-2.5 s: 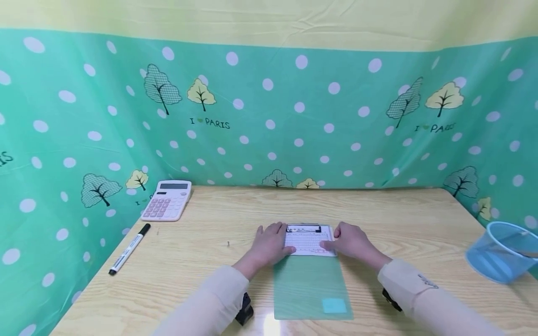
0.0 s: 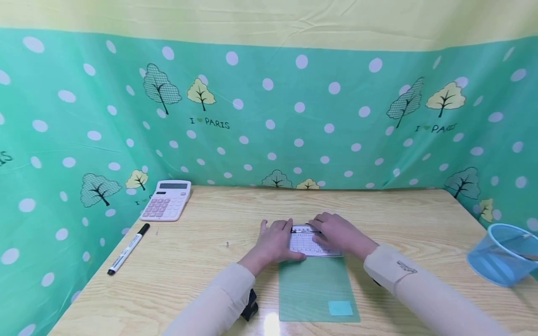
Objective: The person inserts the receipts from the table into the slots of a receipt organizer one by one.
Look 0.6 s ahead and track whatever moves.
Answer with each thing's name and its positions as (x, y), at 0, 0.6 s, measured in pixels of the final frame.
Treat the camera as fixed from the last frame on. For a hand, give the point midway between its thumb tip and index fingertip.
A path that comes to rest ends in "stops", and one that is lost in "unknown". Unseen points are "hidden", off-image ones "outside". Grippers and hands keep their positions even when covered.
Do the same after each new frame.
left hand: (295, 240) (294, 260)
right hand: (310, 233) (321, 265)

